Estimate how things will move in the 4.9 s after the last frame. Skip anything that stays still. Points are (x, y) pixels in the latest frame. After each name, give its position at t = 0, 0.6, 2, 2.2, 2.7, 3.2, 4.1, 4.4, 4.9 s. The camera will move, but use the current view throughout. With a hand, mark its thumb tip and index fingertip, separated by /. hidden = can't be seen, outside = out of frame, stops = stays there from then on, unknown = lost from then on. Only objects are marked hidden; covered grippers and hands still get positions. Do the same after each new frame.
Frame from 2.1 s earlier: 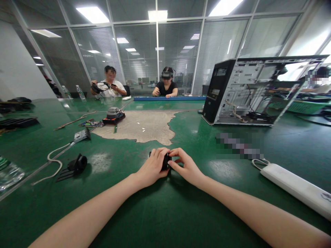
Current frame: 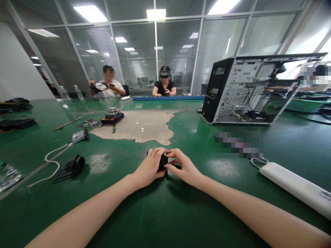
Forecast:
right hand: (168, 166)/(167, 159) (169, 167)/(166, 161) (168, 165)/(165, 155) (168, 166)/(166, 159) (167, 166)/(166, 158) (171, 160)/(171, 156) (167, 161)/(167, 158) stops

